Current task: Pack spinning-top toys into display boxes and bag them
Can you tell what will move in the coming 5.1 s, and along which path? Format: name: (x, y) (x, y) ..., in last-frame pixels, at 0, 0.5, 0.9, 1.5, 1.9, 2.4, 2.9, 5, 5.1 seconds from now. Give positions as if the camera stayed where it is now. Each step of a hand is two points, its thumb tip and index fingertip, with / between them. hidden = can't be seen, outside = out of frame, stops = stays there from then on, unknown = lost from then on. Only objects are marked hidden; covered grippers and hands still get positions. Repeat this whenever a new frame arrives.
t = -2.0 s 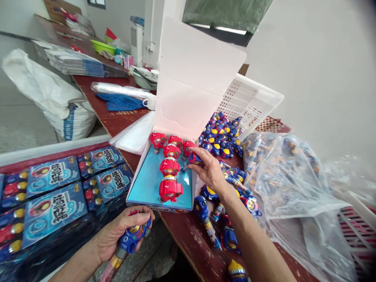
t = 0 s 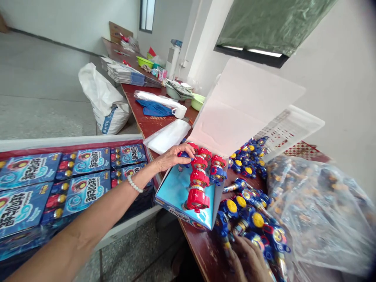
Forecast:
blue spinning-top toy: (183, 159) (186, 156) (191, 163) hidden hidden hidden (187, 156) stops
blue spinning-top toy: (223, 226) (221, 221) (251, 228) (251, 193) (228, 186) (217, 188) stops
blue spinning-top toy: outside outside outside outside outside outside outside (183, 166) (181, 167)
blue spinning-top toy: (246, 268) (246, 268) (246, 268) (246, 268) (246, 268) (246, 268) (246, 268) hidden outside
left hand: (191, 160)/(192, 158) (189, 158)/(193, 152) (190, 164)/(200, 162) (209, 172)/(214, 163) (207, 178)/(211, 168) (208, 174)/(211, 164) outside (191, 172)/(189, 165) (191, 173)/(187, 164)

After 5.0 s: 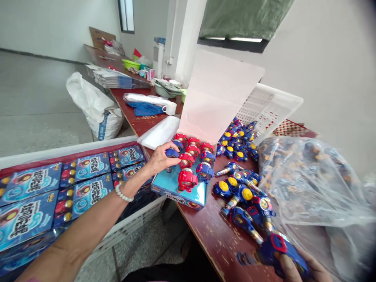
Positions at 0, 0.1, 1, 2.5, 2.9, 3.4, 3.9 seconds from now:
blue spinning-top toy: hidden (274, 240) (205, 187) stops
blue spinning-top toy: (264, 205) (264, 205) (264, 205) (151, 161) (155, 171) (162, 163) (164, 165)
left hand: (180, 159)/(178, 153) (180, 159)/(177, 153) (174, 150)/(177, 147) (158, 167)/(149, 149) (161, 177)/(158, 162) (170, 170)/(169, 156) (174, 173)/(173, 161)

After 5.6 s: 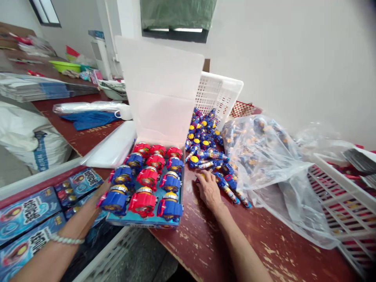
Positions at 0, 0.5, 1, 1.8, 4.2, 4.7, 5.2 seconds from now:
clear plastic bag: hidden hidden hidden hidden (115, 146) (113, 141) (107, 131)
right hand: (199, 183)/(194, 175) (261, 168)/(260, 156) unknown

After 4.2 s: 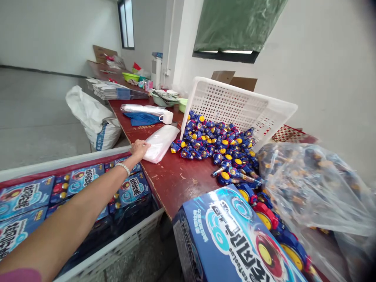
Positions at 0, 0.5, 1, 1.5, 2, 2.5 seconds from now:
clear plastic bag: (159, 143) (163, 139) (170, 132) (213, 156) (252, 172) (272, 177)

